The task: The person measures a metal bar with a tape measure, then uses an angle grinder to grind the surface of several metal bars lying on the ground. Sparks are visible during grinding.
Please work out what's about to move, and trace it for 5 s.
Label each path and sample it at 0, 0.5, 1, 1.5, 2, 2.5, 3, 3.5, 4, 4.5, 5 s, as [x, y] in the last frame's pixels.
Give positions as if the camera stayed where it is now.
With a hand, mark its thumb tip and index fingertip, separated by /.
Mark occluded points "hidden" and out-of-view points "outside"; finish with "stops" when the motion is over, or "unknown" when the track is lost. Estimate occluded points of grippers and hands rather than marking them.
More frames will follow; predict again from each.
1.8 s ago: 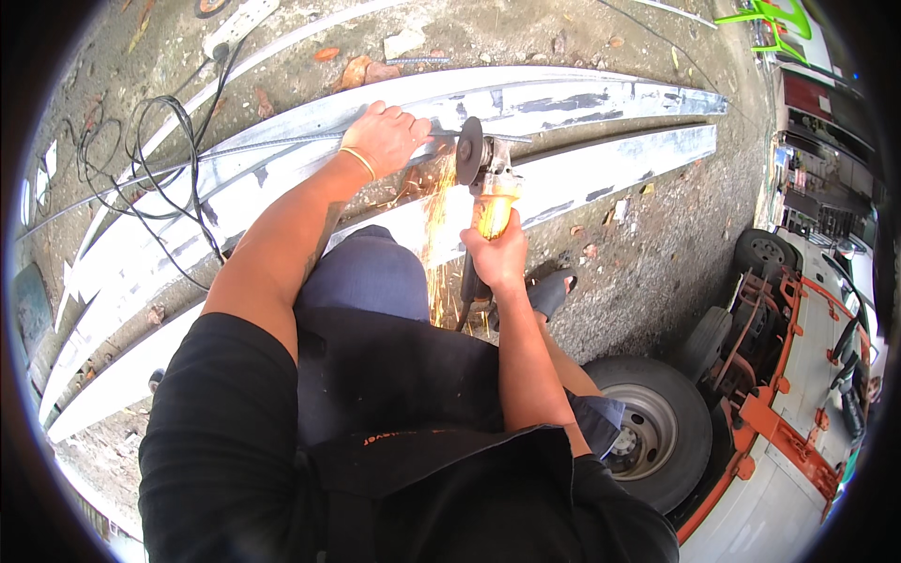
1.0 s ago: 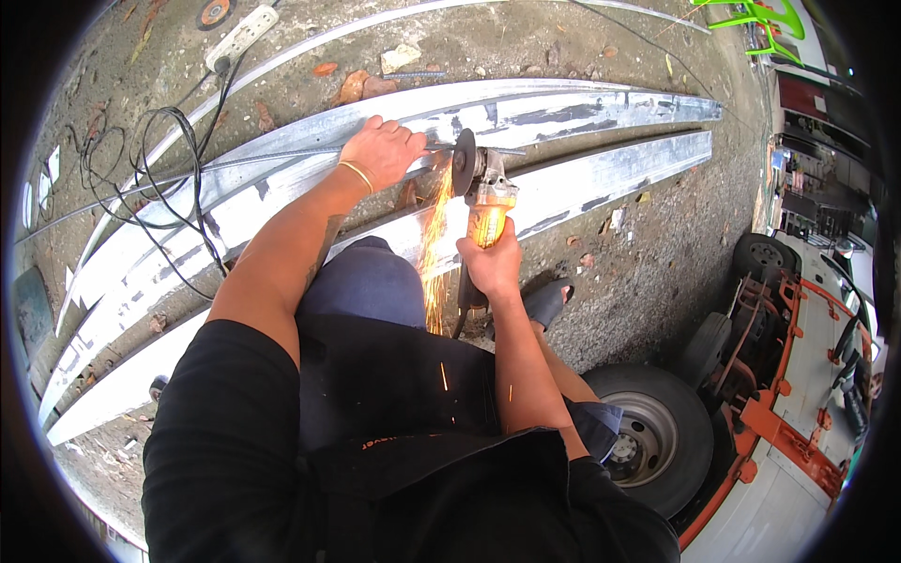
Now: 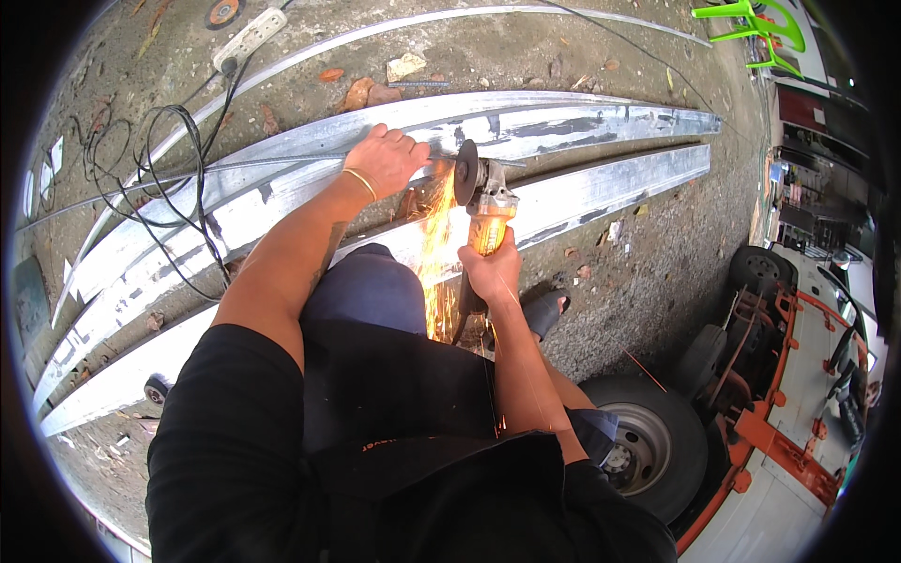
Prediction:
orange angle grinder: [487, 227] [488, 226] [487, 225] [487, 223] [485, 224] [487, 224] [486, 223] [555, 235] [630, 285] [609, 309] [603, 285]
long thin metal rod: [253, 163] [253, 164] [253, 163] [251, 162] [252, 162] [255, 161] [252, 162] [271, 160] [178, 189] stops
short ribbed rebar piece: [418, 83] [418, 83] [418, 83] [418, 83] [418, 83] [418, 83] [418, 83] [418, 83] [418, 83] [419, 77] [412, 135]
left hand: [422, 163]/[409, 156] [414, 161]/[412, 156] [415, 163]/[411, 156] [415, 162]/[412, 157] [414, 163]/[410, 156] [416, 164]/[410, 157] [416, 163]/[411, 156] [416, 160]/[407, 154] [401, 113]/[405, 98] [409, 73]/[405, 66] [402, 128]/[395, 125]
right hand: [464, 245]/[483, 230] [465, 245]/[484, 229] [466, 244]/[484, 229] [467, 242]/[481, 226] [463, 245]/[482, 229] [464, 245]/[483, 230] [465, 245]/[480, 228] [525, 247]/[543, 230] [607, 287]/[616, 278] [589, 309]/[600, 295] [580, 292]/[591, 275]

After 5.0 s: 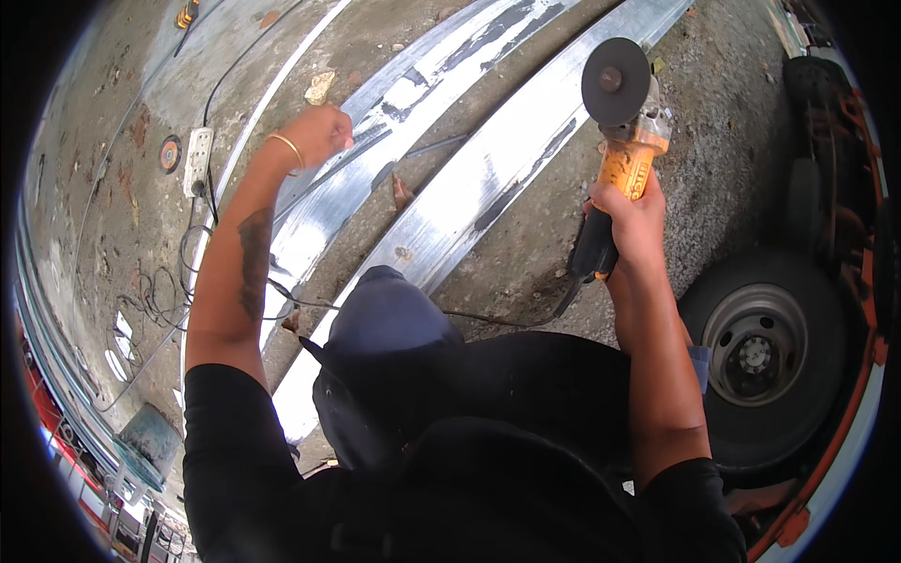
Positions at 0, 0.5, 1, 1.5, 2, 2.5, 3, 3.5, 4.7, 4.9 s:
orange angle grinder: [626, 166] [601, 176] [591, 180] [571, 183] [571, 178] [580, 178] [563, 177] [458, 184] [405, 199] [409, 197]
long thin metal rod: [286, 211] [286, 211] [286, 211] [286, 211] [286, 211] [286, 211] [286, 211] [286, 211] [205, 289] [204, 289]
short ribbed rebar piece: [359, 138] [361, 141] [367, 139] [362, 144] [365, 141] [369, 137] [369, 137] hidden [266, 160] [266, 160]
left hand: [345, 139]/[341, 139] [351, 147]/[345, 146] [361, 146]/[355, 142] [364, 142]/[356, 137] [360, 147]/[351, 143] [360, 124]/[359, 132] [366, 132]/[370, 125] [276, 150]/[280, 149] [321, 188]/[317, 186] [323, 189]/[318, 187]
right hand: [601, 188]/[609, 162] [575, 196]/[586, 172] [561, 207]/[571, 181] [545, 213]/[553, 183] [548, 206]/[555, 180] [554, 206]/[564, 177] [539, 203]/[553, 176] [444, 222]/[452, 191] [396, 236]/[412, 207] [400, 234]/[415, 206]

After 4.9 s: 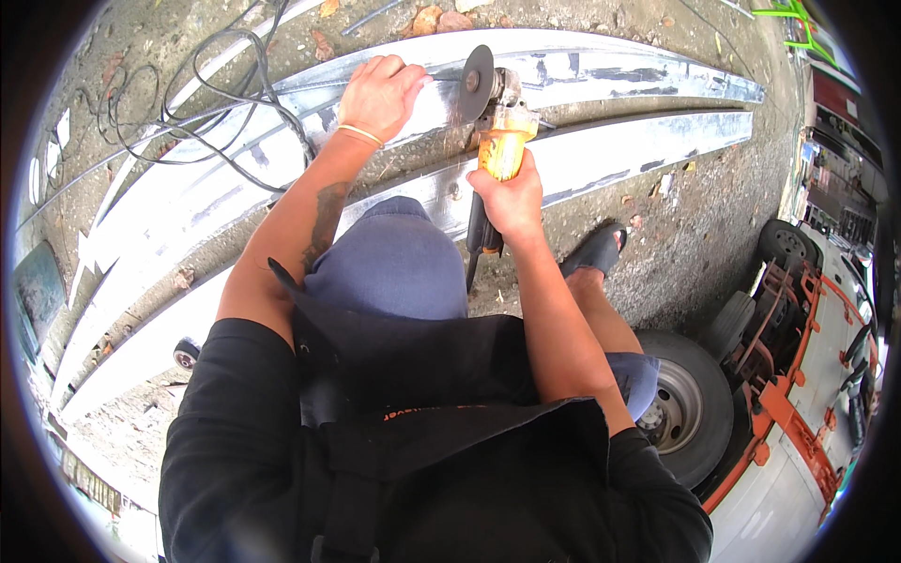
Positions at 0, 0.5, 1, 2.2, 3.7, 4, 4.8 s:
orange angle grinder: [501, 148] [500, 148] [501, 150] [610, 177] [574, 181] stops
long thin metal rod: [260, 96] [256, 95] [245, 101] [262, 101] [340, 106] stops
left hand: [426, 83]/[418, 78] [426, 83]/[420, 77] [428, 84]/[418, 84] [453, 98]/[459, 92] [482, 111]/[459, 104] stops
right hand: [474, 174]/[497, 158] [474, 173]/[498, 158] [476, 176]/[500, 161] [581, 184]/[602, 166] [551, 198]/[568, 184] stops

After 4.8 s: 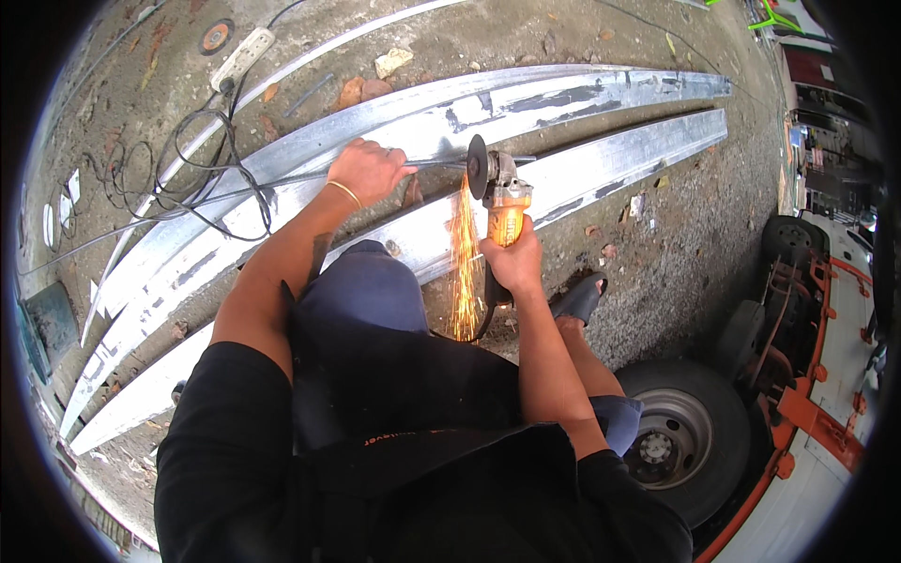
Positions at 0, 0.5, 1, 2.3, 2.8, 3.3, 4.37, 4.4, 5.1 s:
orange angle grinder: [505, 220] [505, 220] [503, 219] [500, 226] [522, 231] [651, 262] [587, 257] [585, 257] [570, 252]
long thin metal rod: [275, 183] [267, 181] [264, 182] [263, 182] [280, 181] [366, 178] stops
short ribbed rebar piece: [310, 94] [310, 94] [310, 94] [310, 94] [310, 94] hidden [404, 149] [407, 150] [425, 148]
left hand: [411, 169]/[388, 166] [410, 170]/[389, 167] [410, 170]/[388, 167] [410, 168]/[391, 165] [410, 167]/[391, 161] [346, 104]/[343, 103] [407, 146]/[411, 138] [410, 148]/[413, 141] [429, 151]/[426, 143]
right hand: [486, 238]/[504, 223] [486, 238]/[503, 223] [485, 239]/[500, 223] [480, 245]/[502, 226] [497, 249]/[516, 231] [629, 264]/[635, 256] [564, 266]/[577, 254] [562, 266]/[575, 253] [545, 264]/[560, 247]

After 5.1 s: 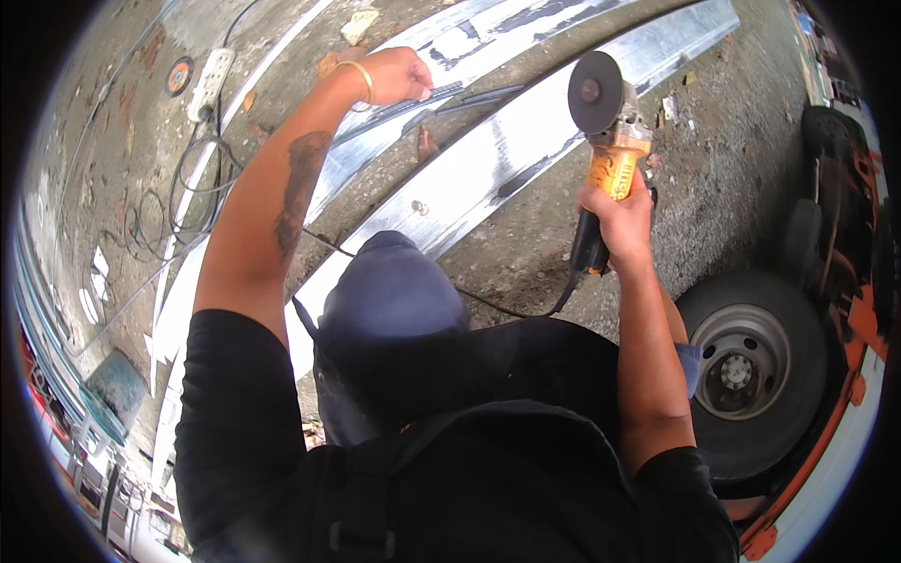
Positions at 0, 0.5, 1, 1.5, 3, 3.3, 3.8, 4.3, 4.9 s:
orange angle grinder: [611, 169] [617, 172] [609, 164] [497, 167] [461, 171] stops
long thin metal rod: [342, 138] [342, 138] [342, 138] [342, 138] [203, 227] [199, 224] [197, 223] [192, 224] [191, 228]
short ribbed rebar piece: [422, 97] [421, 100] [397, 84] [250, 96] stops
left hand: [426, 98]/[421, 91] [433, 97]/[432, 88] [414, 61]/[405, 62] [347, 114]/[344, 108] [374, 134]/[369, 129] stops
right hand: [587, 187]/[600, 166] [592, 193]/[602, 170] [584, 186]/[595, 162] [475, 202]/[488, 172] [444, 204]/[462, 181] [443, 205]/[465, 180] [442, 201]/[464, 174] stops

